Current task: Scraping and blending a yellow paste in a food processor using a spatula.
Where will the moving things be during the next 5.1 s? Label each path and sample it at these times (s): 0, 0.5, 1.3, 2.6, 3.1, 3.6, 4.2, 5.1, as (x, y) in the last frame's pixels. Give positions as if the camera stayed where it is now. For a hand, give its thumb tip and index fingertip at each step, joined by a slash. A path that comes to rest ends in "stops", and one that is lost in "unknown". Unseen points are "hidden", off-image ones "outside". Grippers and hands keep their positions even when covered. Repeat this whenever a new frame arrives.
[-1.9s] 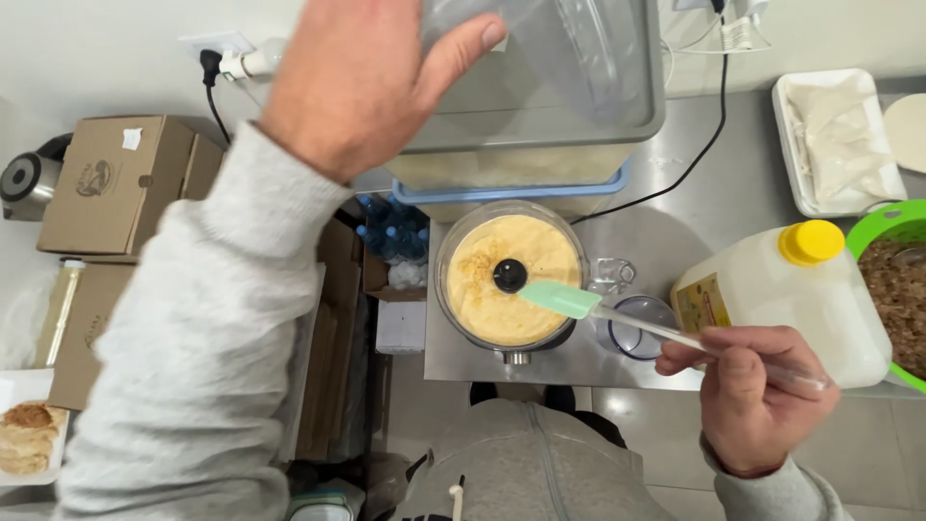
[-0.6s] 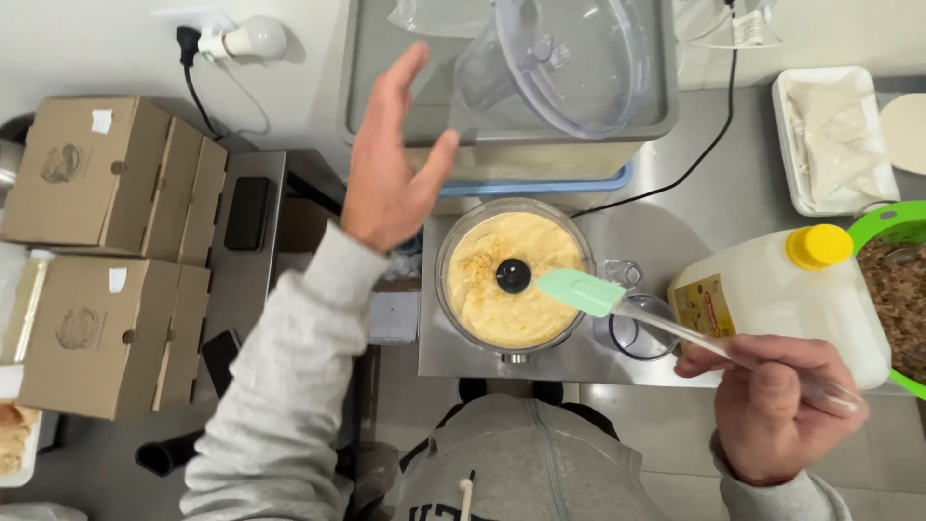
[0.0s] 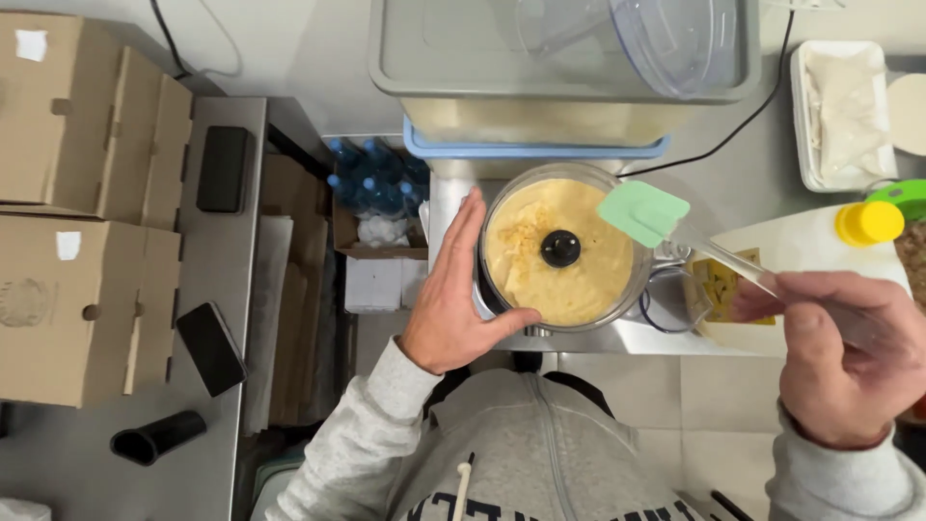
green spatula with clear handle: (741, 266) (655, 223) (662, 220) (661, 240) (643, 210) (684, 240) (678, 226) (643, 207)
left hand: (536, 318)/(478, 202) (552, 339)/(489, 205) (557, 331)/(492, 202) stops
right hand: (814, 303)/(809, 300) (739, 212)/(731, 217) (684, 216)/(701, 215) (669, 251)/(688, 242) (647, 254)/(658, 215) (686, 271)/(690, 250) (675, 251)/(690, 232) (663, 250)/(656, 216)

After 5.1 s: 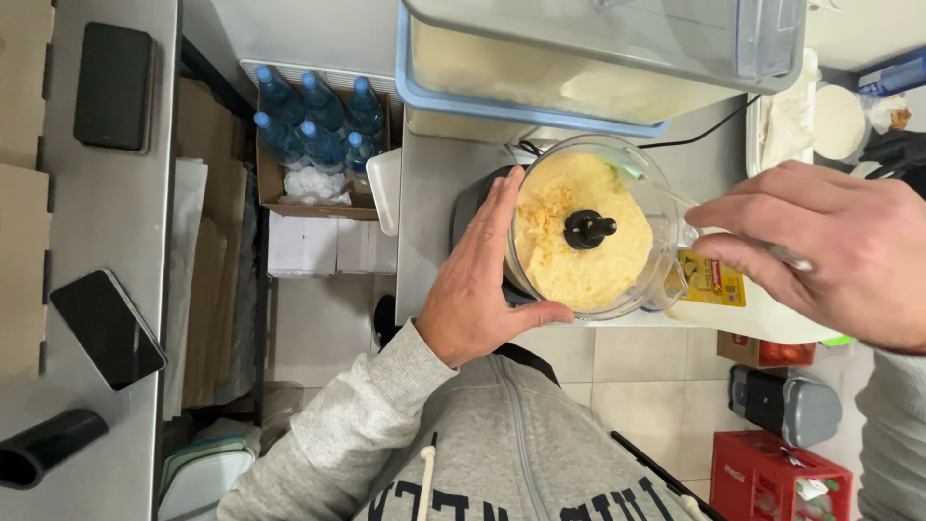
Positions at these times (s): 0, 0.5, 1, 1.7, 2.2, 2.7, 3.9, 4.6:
green spatula with clear handle: (689, 205) (769, 220) (701, 249) (699, 257) (676, 266) (676, 259) (662, 253) (670, 235)
right hand: (704, 251)/(706, 217) (773, 255)/(777, 228) (711, 276)/(720, 254) (672, 261)/(707, 250) (672, 241)/(695, 251) (674, 256)/(693, 247) (719, 217)/(704, 230) (702, 207)/(697, 206)

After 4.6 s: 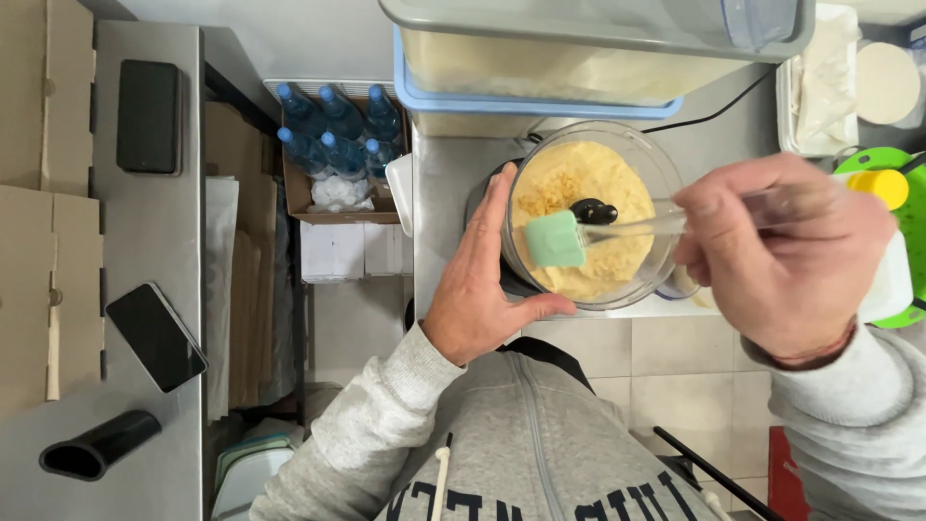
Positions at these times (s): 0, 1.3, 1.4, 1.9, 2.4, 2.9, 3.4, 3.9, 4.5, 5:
green spatula with clear handle: (663, 223) (625, 193) (603, 202) (625, 220) (667, 175) (683, 154) (653, 173) (683, 208) (786, 235) (801, 258)
right hand: (693, 191)/(689, 190) (641, 203)/(672, 169) (622, 220)/(643, 186) (624, 237)/(642, 212) (662, 184)/(695, 158) (698, 166)/(729, 145) (661, 192)/(700, 166) (690, 238)/(721, 212) (897, 261)/(856, 263) (906, 287)/(841, 285)

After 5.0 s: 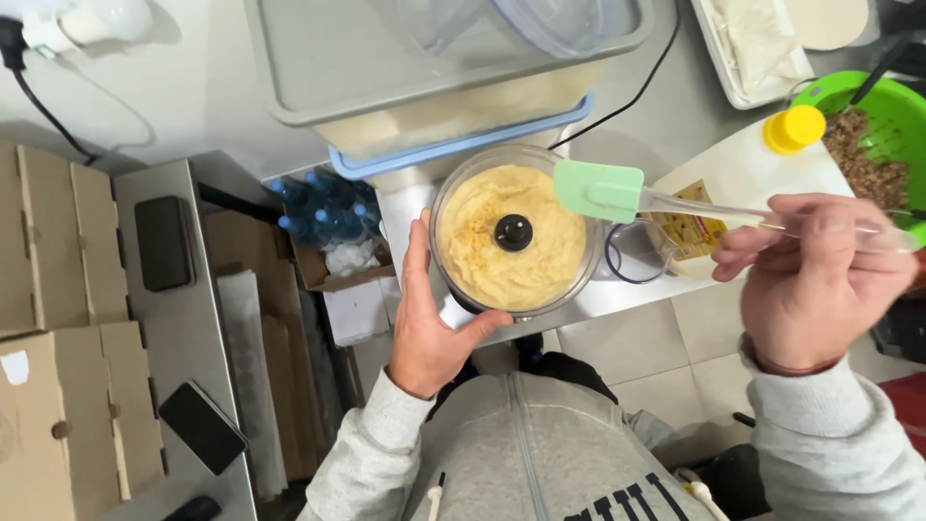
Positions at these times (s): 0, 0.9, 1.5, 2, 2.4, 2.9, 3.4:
green spatula with clear handle: (726, 214) (667, 249) (588, 315) (456, 321) (447, 284) (446, 294) (452, 297)
left hand: (513, 323)/(415, 224) (510, 324)/(422, 222) (444, 310)/(397, 251) (419, 363)/(411, 343) (438, 336)/(435, 322) (452, 306)/(457, 302) (458, 311)/(461, 300)
right hand: (831, 218)/(782, 230) (785, 280)/(740, 278) (697, 376)/(670, 356) (486, 361)/(472, 344) (468, 319)/(463, 306) (476, 323)/(464, 306) (485, 331)/(465, 306)

